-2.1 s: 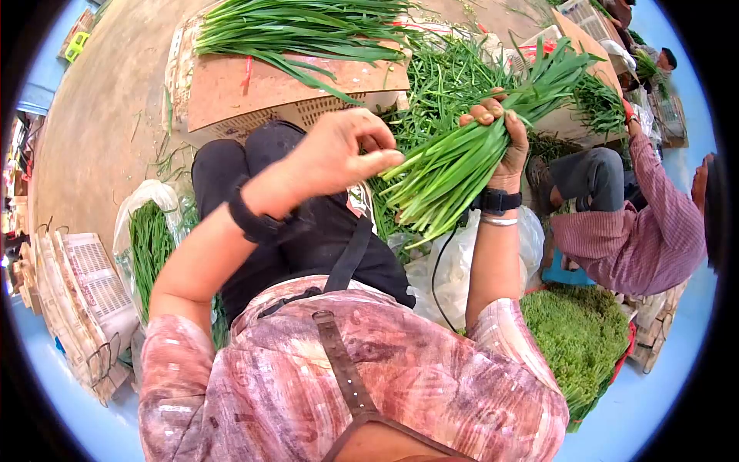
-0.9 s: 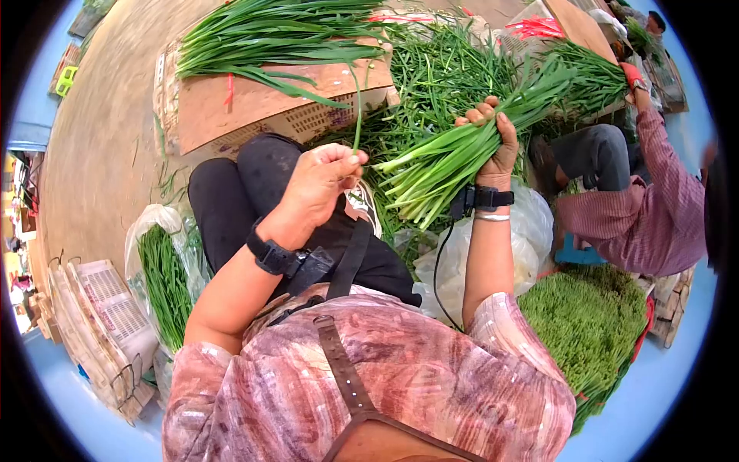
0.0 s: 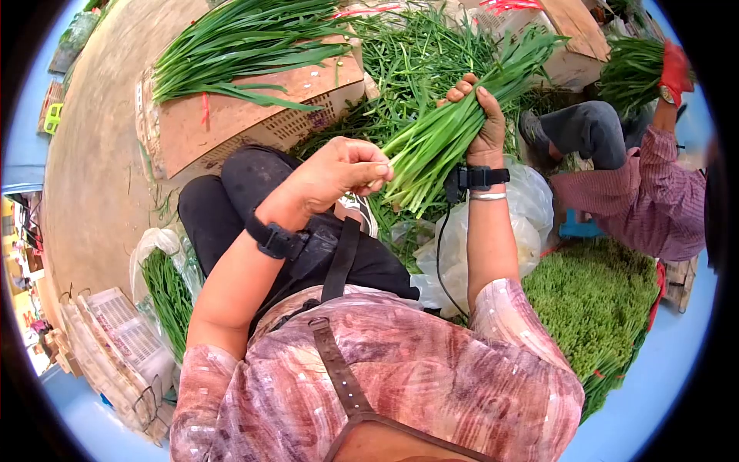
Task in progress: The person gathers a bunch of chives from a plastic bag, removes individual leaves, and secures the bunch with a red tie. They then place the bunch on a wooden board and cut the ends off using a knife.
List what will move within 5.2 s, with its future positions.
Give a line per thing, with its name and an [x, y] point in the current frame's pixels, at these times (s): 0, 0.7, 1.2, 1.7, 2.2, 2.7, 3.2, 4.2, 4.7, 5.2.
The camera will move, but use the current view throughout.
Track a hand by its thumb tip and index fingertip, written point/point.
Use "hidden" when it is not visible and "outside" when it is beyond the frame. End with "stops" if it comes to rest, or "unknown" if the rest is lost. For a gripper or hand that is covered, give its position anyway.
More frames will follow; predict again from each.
small bunch of green chives: [462, 121] [469, 128] [492, 137] [510, 153] [387, 106] [282, 67] [260, 92] [170, 45] outside [407, 75]
single chive leaf: hidden [398, 101] [362, 97] hidden hidden hidden hidden hidden hidden hidden
left hand: [387, 168]/[385, 177] [394, 155]/[389, 156] [312, 90]/[312, 95] [463, 79]/[428, 24] [388, 190]/[397, 177] [311, 159]/[317, 142] [294, 166]/[299, 158] [183, 63]/[177, 45] [231, 90]/[193, 34] [355, 137]/[355, 125]
right hand: [484, 92]/[472, 76] [481, 99]/[473, 93] [514, 115]/[509, 108] [538, 129]/[532, 116] [373, 80]/[365, 77] [317, 25]/[293, 42] [272, 107]/[258, 122] [185, 98]/[177, 76] [206, 35]/[219, 2] [400, 102]/[383, 89]

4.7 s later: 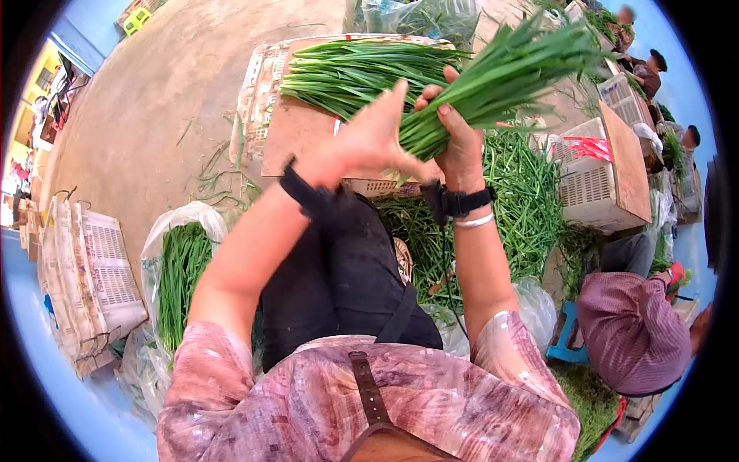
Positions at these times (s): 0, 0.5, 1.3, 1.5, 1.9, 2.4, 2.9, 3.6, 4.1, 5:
small bunch of green chives: [479, 95] [533, 220] [423, 205] [402, 97] [343, 47] hidden hidden hidden hidden hidden
large bunch of green chives: [364, 75] [364, 75] [364, 75] [364, 75] [364, 75] [318, 54] [333, 54] [326, 59] [335, 58] [332, 60]
left hand: [423, 163]/[402, 78] [478, 246]/[479, 235] [384, 220]/[394, 209] [342, 115]/[349, 60] [293, 120]/[274, 58] [305, 70]/[316, 44] [307, 69]/[319, 42] [313, 78]/[330, 42] [315, 95]/[332, 60] [316, 85]/[325, 67]
right hand: [441, 107]/[448, 73] [523, 239]/[511, 219] [419, 217]/[412, 188] [404, 105]/[403, 86] [334, 54]/[330, 40] [323, 67]/[328, 48] [340, 45]/[346, 42] [332, 59]/[333, 63] [344, 42]/[355, 44] [323, 48]/[328, 47]

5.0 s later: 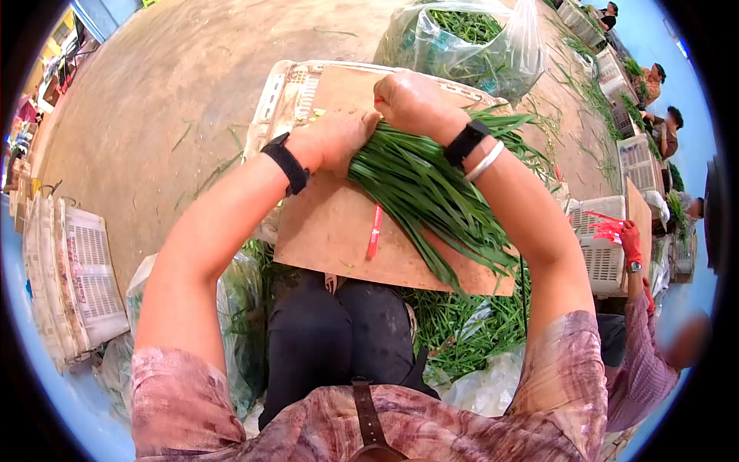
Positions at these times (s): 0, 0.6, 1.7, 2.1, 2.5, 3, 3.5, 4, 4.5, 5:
large bunch of green chives: [416, 173] [429, 168] [425, 153] [434, 168] [437, 176] [441, 177] [455, 179] [455, 182] [431, 172] [420, 170]
red tie ribbon: [375, 229] [382, 214] [381, 203] [362, 191] [367, 177] [369, 165] [359, 171] [357, 181] [368, 177] [373, 185]
left hand: [360, 156]/[375, 130] [355, 171]/[386, 129] [363, 177]/[384, 121] [355, 192]/[377, 145] [362, 177]/[370, 166] [373, 153]/[367, 153] [373, 129]/[370, 128] [364, 128]/[368, 131] [356, 160]/[365, 154] [354, 175]/[365, 165]
right hand: [379, 104]/[385, 103] [388, 241]/[388, 231] [376, 196]/[376, 195] [365, 187]/[366, 191] [373, 159]/[372, 157] [379, 156]/[382, 152] [380, 163]/[383, 155] [378, 164]/[380, 161] [373, 149]/[373, 147] [366, 157]/[367, 155]

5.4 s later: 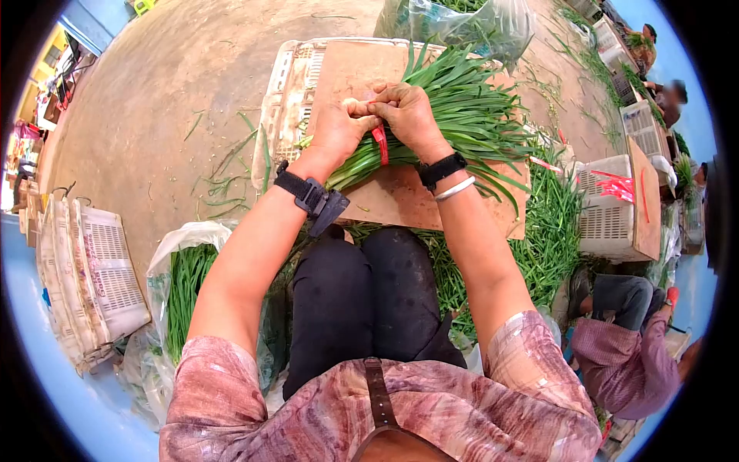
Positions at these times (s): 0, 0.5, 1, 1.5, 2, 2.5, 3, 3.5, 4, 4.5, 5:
large bunch of green chives: [425, 119] [422, 119] [428, 117] [435, 113] [430, 115] [435, 118] [428, 119] [433, 115] [444, 114] [458, 119] [451, 117]
red tie ribbon: [380, 139] [377, 138] [369, 109] [380, 106] [381, 141] [382, 135] [375, 119] [379, 122] [382, 125] [386, 127] [376, 129]
left hand: [378, 119]/[378, 117] [372, 115]/[367, 118] [373, 109]/[368, 111] [369, 107]/[369, 106] [361, 113]/[364, 112] [362, 125]/[368, 123] [387, 152]/[386, 146] [377, 153]/[387, 145] [371, 148]/[385, 135] [372, 134]/[369, 125] [360, 127]/[366, 121]
right hand: [372, 106]/[373, 106] [380, 131]/[382, 106] [375, 133]/[371, 124] [382, 129]/[381, 125] [379, 127]/[378, 123] [385, 107]/[387, 112] [364, 112]/[361, 108] [392, 136]/[393, 122] [383, 135]/[386, 128] [384, 131]/[389, 122] [381, 135]/[379, 128]

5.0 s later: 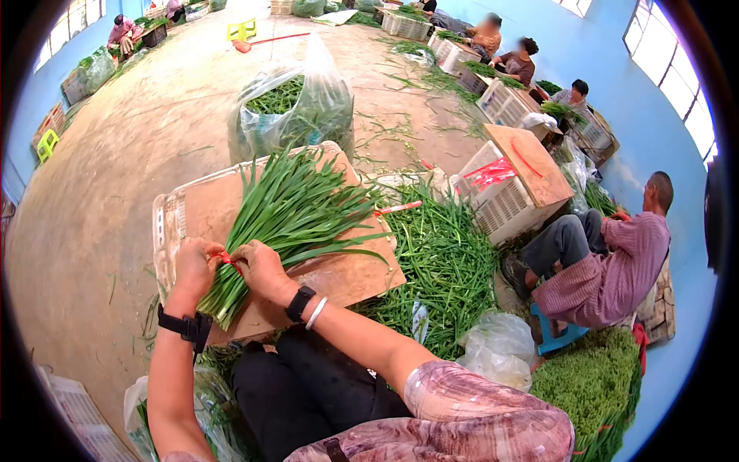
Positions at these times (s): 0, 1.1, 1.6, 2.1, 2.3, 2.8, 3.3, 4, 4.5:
large bunch of green chives: [277, 225] [252, 233] [251, 236] [260, 227] [260, 228] [267, 240] [282, 274] [276, 255] [260, 254]
red tie ribbon: [229, 260] hidden [236, 272] [237, 274] [228, 265] [201, 269] [290, 270] [296, 275] [291, 271]
left hand: [220, 261]/[222, 255] [246, 282]/[243, 274] [224, 252]/[222, 247] [222, 269]/[224, 261] [248, 291]/[243, 280] [178, 278]/[188, 271] [283, 283]/[276, 229] [310, 269]/[305, 205] [316, 270]/[306, 200]
right hand: [237, 262]/[234, 257] [217, 255]/[214, 252] [238, 265]/[240, 258] [220, 250]/[223, 248] [206, 251]/[201, 243] [178, 238]/[189, 236] [310, 280]/[311, 276] [402, 363]/[409, 366] [407, 358]/[414, 359]

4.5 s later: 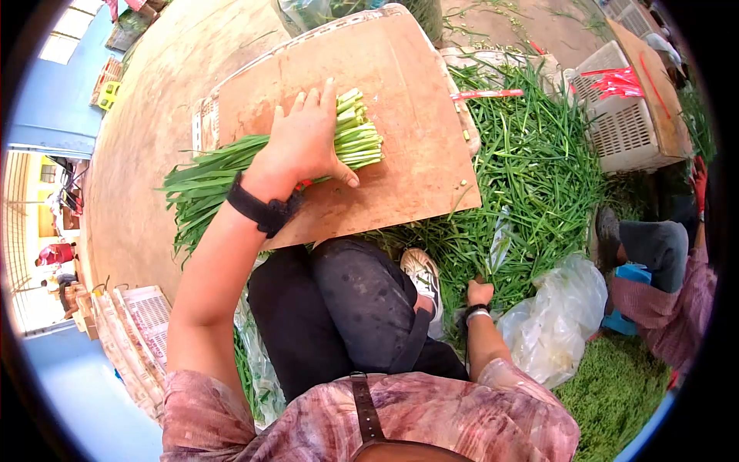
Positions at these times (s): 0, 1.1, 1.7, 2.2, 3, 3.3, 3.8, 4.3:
large bunch of green chives: [271, 159] [267, 176] [266, 179] [269, 180] [261, 179] [258, 178] [261, 182] [260, 189]
large knife with wooden handle: [498, 246] [421, 188] [369, 166] [356, 156] [365, 147] [370, 144] [489, 160] [395, 190]
left hand: [345, 179]/[329, 81] [345, 143]/[344, 133] [343, 147]/[345, 128] [344, 146]/[345, 132] [345, 157]/[345, 130] [344, 156]/[345, 132] [348, 166]/[344, 129] [346, 160]/[341, 129]
right hand: [473, 282]/[480, 285] [443, 271]/[444, 257] [403, 255]/[414, 219] [391, 229]/[393, 202] [388, 205]/[387, 182] [389, 211]/[389, 190] [471, 215]/[473, 211] [395, 252]/[407, 243]

